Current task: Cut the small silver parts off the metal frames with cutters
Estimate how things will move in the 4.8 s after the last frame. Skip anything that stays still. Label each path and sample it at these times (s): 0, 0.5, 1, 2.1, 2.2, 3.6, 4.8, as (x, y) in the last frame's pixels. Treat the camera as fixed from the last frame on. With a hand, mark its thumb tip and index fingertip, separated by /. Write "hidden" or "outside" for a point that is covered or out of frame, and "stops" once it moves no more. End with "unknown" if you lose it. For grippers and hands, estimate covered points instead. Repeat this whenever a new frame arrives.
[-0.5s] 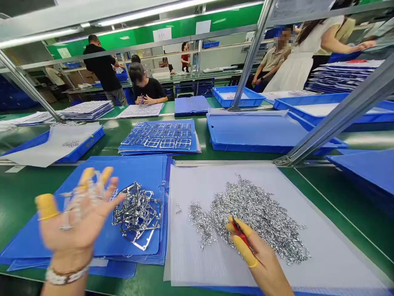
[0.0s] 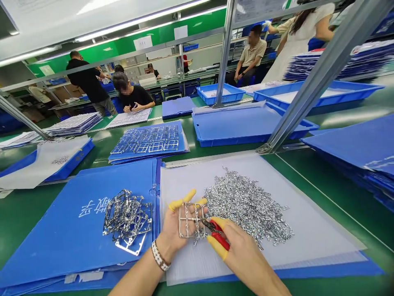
red-handled cutters: (215, 233) (205, 216) (199, 218) (195, 218) (195, 219) (205, 213) (204, 220)
silver metal frame: (192, 220) (187, 218) (185, 215) (187, 213) (188, 214) (189, 217) (186, 213)
left hand: (184, 197)/(196, 190) (176, 195)/(193, 190) (181, 198)/(189, 189) (181, 197)/(190, 190) (182, 198)/(191, 191) (182, 198)/(196, 197) (176, 195)/(191, 193)
right hand: (213, 233)/(209, 220) (202, 218)/(202, 206) (198, 218)/(198, 205) (195, 219)/(196, 211) (196, 220)/(197, 212) (204, 216)/(204, 209) (203, 221)/(207, 215)

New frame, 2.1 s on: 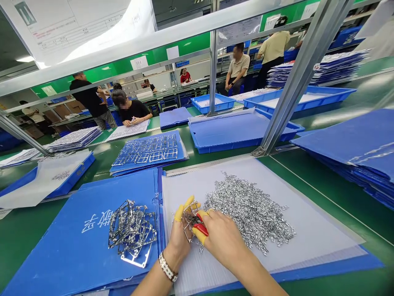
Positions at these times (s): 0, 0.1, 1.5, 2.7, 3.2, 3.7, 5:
red-handled cutters: (199, 224) (199, 225) (208, 219) (208, 226) (206, 226) (200, 233) (187, 257)
left hand: (183, 204)/(192, 197) (184, 205)/(193, 197) (184, 204)/(198, 203) (179, 202)/(193, 199) (175, 203)/(187, 198) (175, 204)/(185, 197) (177, 199)/(194, 196)
right hand: (199, 225)/(199, 217) (200, 226)/(200, 218) (207, 221)/(207, 215) (207, 227)/(211, 221) (207, 227)/(209, 222) (198, 233)/(199, 222) (198, 252)/(183, 246)

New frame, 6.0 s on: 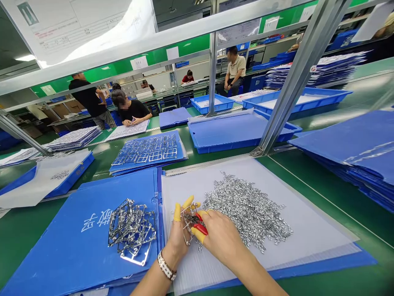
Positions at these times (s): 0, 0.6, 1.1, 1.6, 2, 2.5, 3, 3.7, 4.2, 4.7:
red-handled cutters: (198, 224) (205, 222) (206, 220) (206, 220) (211, 226) (205, 229) (201, 228) (192, 225) (197, 232) (195, 232)
left hand: (179, 202)/(192, 196) (179, 203)/(194, 199) (180, 203)/(195, 199) (181, 204)/(195, 199) (176, 201)/(192, 199) (175, 203)/(190, 198) (170, 201)/(185, 196) stops
right hand: (197, 226)/(198, 218) (204, 224)/(206, 218) (205, 220)/(208, 217) (204, 220)/(208, 219) (210, 227)/(213, 221) (206, 228)/(209, 226) (199, 230)/(198, 221) (191, 228)/(188, 221) (198, 233)/(199, 227) (198, 234)/(199, 230)

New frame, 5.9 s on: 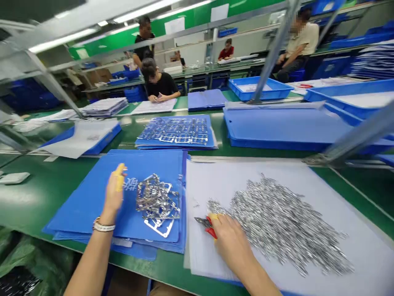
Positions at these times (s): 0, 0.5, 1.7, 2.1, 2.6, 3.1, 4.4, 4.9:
red-handled cutters: (208, 226) (221, 228) (244, 225) (245, 229) (251, 238) (250, 239) hidden (212, 223)
right hand: (224, 231)/(211, 222) (221, 228)/(214, 219) (235, 224)/(230, 206) (242, 229)/(237, 215) (251, 240)/(242, 225) (251, 243)/(242, 230) unknown

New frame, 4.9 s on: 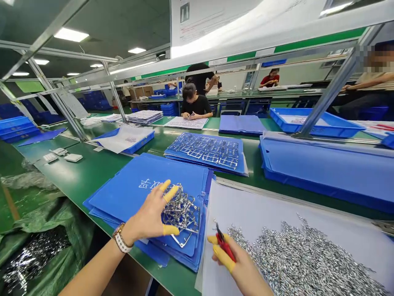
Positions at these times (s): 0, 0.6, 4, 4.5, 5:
red-handled cutters: (224, 245) (195, 206) (199, 238) (231, 193) (253, 160)
bunch of empty metal frames: (182, 214) (168, 198) hidden hidden hidden
left hand: (177, 226)/(176, 184) (175, 217)/(178, 188) (117, 177)/(115, 175) (121, 175)/(118, 174) (162, 141)/(160, 141)
right hand: (214, 242)/(210, 239) (186, 201)/(188, 204) (197, 238)/(198, 236) unknown

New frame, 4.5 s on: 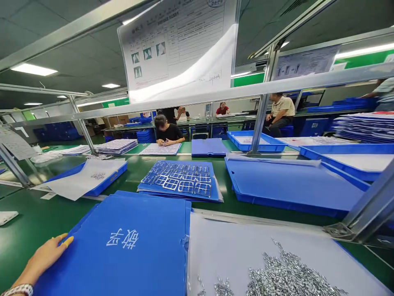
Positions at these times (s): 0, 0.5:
red-handled cutters: (212, 232) (224, 187)
left hand: (74, 237)/(70, 235) (134, 177)/(131, 176)

